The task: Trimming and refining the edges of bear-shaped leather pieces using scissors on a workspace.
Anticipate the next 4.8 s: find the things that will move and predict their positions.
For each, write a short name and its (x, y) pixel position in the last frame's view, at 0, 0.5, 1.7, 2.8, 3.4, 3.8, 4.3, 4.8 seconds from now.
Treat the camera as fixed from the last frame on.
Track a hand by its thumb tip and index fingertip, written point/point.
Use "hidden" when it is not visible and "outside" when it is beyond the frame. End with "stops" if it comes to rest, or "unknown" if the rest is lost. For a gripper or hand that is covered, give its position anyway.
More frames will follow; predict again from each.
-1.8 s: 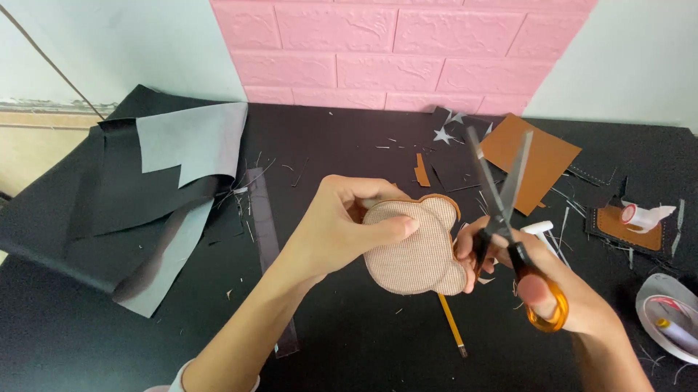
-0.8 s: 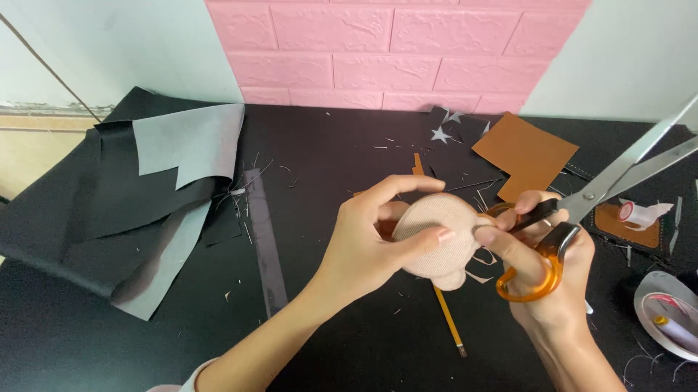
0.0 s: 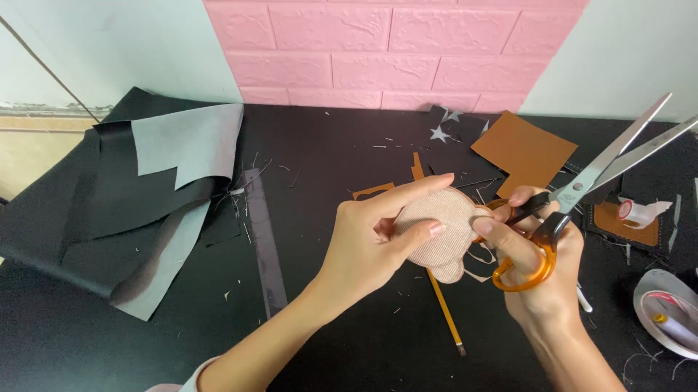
orange-handled scissors: (570, 197) (575, 196) (482, 234) (485, 247) (487, 255) (486, 263) (485, 268) (483, 277)
bear-shaped leather piece with beige backing: (438, 230) (433, 223) (423, 214) (410, 216) (399, 219) (392, 222) (383, 228) (370, 233)
left hand: (433, 225)/(447, 182) (429, 218)/(434, 174) (421, 210)/(415, 159) (408, 211)/(410, 158) (402, 212)/(395, 146) (391, 216)/(375, 137) (385, 225)/(368, 134) (378, 230)/(365, 136)
right hand: (480, 225)/(510, 207) (497, 212)/(511, 206) (492, 289)/(457, 280) (503, 309)/(463, 274) (502, 318)/(472, 283) (501, 326)/(477, 288) (500, 332)/(481, 296) (493, 343)/(478, 304)

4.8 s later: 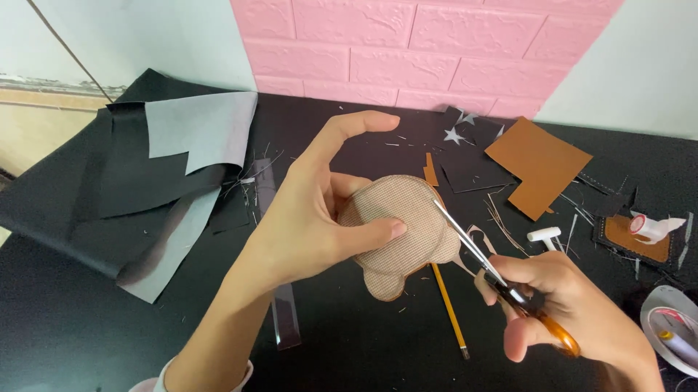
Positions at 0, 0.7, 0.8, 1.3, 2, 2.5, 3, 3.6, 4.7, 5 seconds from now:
orange-handled scissors: (502, 283) (497, 289) (497, 289) (495, 290) (490, 289) (492, 281) (490, 297) (487, 292) (492, 280) (492, 275)
bear-shaped leather piece with beige backing: (396, 231) (395, 236) (394, 237) (393, 241) (397, 242) (417, 244) (406, 248) (403, 248) (418, 244) (422, 244)
left hand: (404, 228)/(397, 132) (400, 239)/(400, 131) (398, 239)/(399, 130) (398, 241)/(402, 130) (403, 241)/(409, 134) (422, 241)/(417, 144) (413, 247)/(415, 143) (408, 245)/(411, 140) (422, 240)/(418, 144) (427, 238)/(423, 145)
right hand: (512, 350)/(493, 310) (500, 352)/(489, 314) (496, 354)/(490, 314) (503, 359)/(493, 316) (518, 342)/(486, 315) (556, 352)/(465, 308) (511, 365)/(469, 312) (522, 353)/(484, 314) (531, 352)/(474, 306) (531, 343)/(468, 296)

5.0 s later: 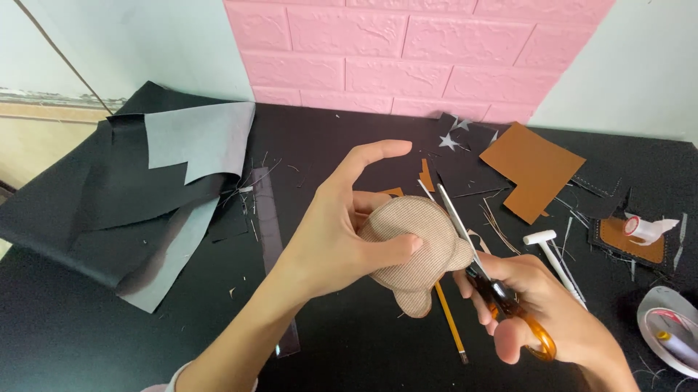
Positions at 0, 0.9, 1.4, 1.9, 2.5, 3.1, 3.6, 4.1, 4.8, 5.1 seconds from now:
orange-handled scissors: (483, 278) (487, 278) (490, 272) (488, 282) (488, 279) (564, 207) (571, 200) (570, 198) (556, 206) (542, 197)
bear-shaped leather piece with beige backing: (414, 248) (413, 248) (408, 250) (410, 255) (409, 255) (447, 237) (451, 238) (460, 241) (464, 267) (464, 267)
brown bear-shaped leather piece: hidden hidden hidden hidden hidden hidden (423, 207) (421, 206) (442, 205) (429, 197)
left hand: (418, 243)/(413, 153) (418, 242)/(393, 201) (413, 244)/(397, 202) (407, 249)/(400, 214) (406, 250)/(399, 213) (450, 232)/(437, 189) (445, 229)/(431, 224) (423, 195)/(429, 188) (448, 218)/(423, 165) (441, 220)/(417, 163)
right hand: (520, 343)/(462, 299) (492, 341)/(474, 301) (524, 328)/(481, 301) (521, 330)/(476, 303) (501, 328)/(488, 303) (471, 243)/(498, 224) (482, 228)/(506, 213) (489, 234)/(514, 211) (478, 226)/(503, 210) (477, 218)/(484, 204)

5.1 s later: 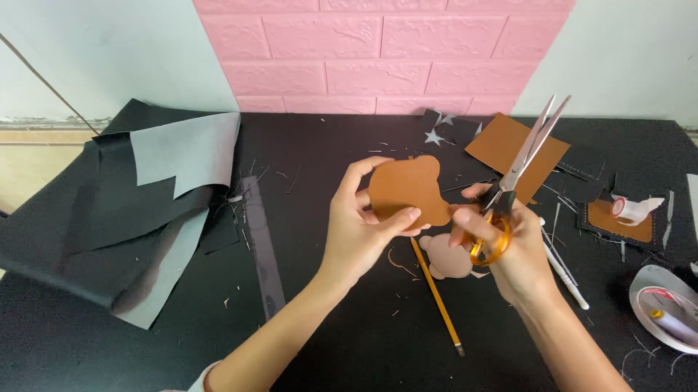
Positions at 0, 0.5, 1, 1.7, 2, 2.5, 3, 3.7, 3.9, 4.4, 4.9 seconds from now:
orange-handled scissors: (506, 186) (487, 188) (462, 200) (460, 235) (479, 223) (455, 270) (460, 259) (454, 252) stops
bear-shaped leather piece with beige backing: (448, 256) (448, 256) (448, 256) (448, 256) (448, 256) (448, 256) (448, 256) (346, 341) (433, 255) (412, 251) (408, 254)
brown bear-shaped leather piece: (407, 194) (411, 218) (402, 225) (363, 238) (360, 242) (348, 244) (334, 246) (352, 228) (357, 228) (398, 246) (378, 243)
left hand: (419, 216)/(394, 161) (432, 224)/(418, 208) (416, 240)/(408, 227) (367, 262)/(342, 210) (363, 265)/(340, 215) (345, 258)/(345, 241) (330, 258)/(332, 245) (350, 234)/(358, 222) (358, 232)/(360, 236) (404, 258)/(398, 235) (392, 263)/(385, 227)
right hand: (457, 211)/(464, 197) (438, 222)/(452, 196) (432, 207)/(437, 200) (445, 274)/(469, 233) (459, 257)/(468, 228) (427, 301)/(434, 274) (469, 279)/(487, 248) (377, 356)/(348, 352) (440, 278)/(426, 249) (409, 255)/(405, 256) (405, 248)/(416, 232)

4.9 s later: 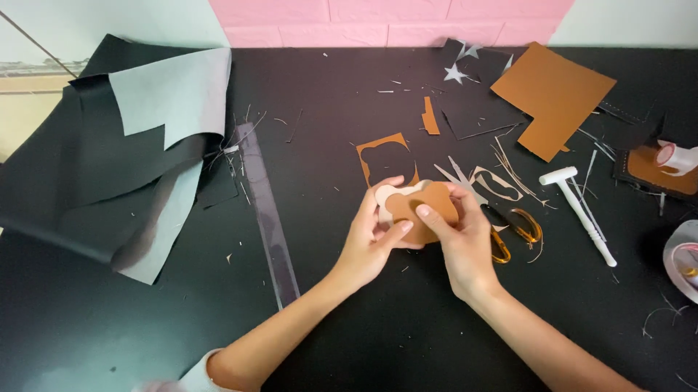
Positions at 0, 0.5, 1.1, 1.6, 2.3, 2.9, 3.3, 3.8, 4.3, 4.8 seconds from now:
bear-shaped leather piece with beige backing: (422, 213) (410, 214) (412, 213) (405, 216) (412, 219) (409, 218) (406, 217) (404, 218) (416, 201) (416, 201)
brown bear-shaped leather piece: (387, 198) (403, 245) (403, 243) (377, 210) hidden hidden hidden hidden hidden hidden
left hand: (402, 220)/(394, 181) (387, 212)/(394, 191) (408, 224)/(399, 185) (405, 222)/(391, 174) (406, 219)/(405, 179) (416, 228)/(411, 194) (417, 226)/(409, 196) (413, 225)/(407, 197) (398, 212)/(394, 183) (394, 212)/(391, 182)
right hand: (418, 205)/(431, 186) (422, 218)/(434, 170) (430, 198)/(432, 187) (420, 204)/(424, 186) (440, 223)/(424, 191) (439, 220)/(423, 194) (435, 214)/(420, 191) (427, 214)/(420, 191) (441, 192)/(436, 181) (439, 194)/(433, 183)

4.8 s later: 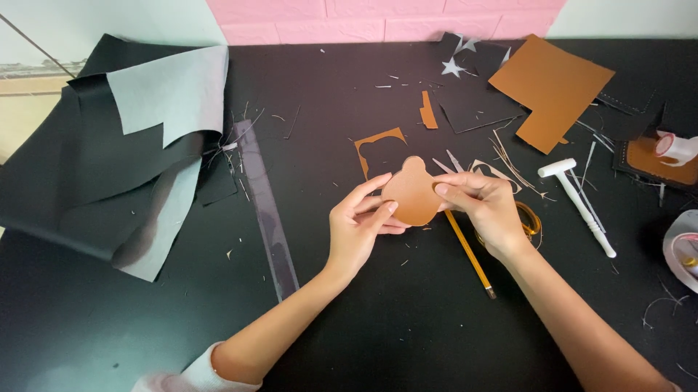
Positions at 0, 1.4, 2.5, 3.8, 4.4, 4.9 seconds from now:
orange-handled scissors: (523, 219) (523, 219) (487, 206) (617, 38) (440, 132) (456, 136)
bear-shaped leather piece with beige backing: (412, 194) (394, 242) stops
brown bear-shaped leather piece: hidden (410, 198) (369, 149) (417, 128) (387, 126) (394, 135)
left hand: (393, 206)/(389, 176) (411, 214)/(402, 186) (367, 190)/(378, 167) (445, 113)/(435, 108) (393, 95)/(387, 116) (406, 106)/(394, 121)
right hand: (438, 188)/(431, 178) (429, 209)/(418, 201) (499, 231)/(506, 208) (474, 124)/(509, 91) (461, 213)/(411, 195) (468, 217)/(422, 200)

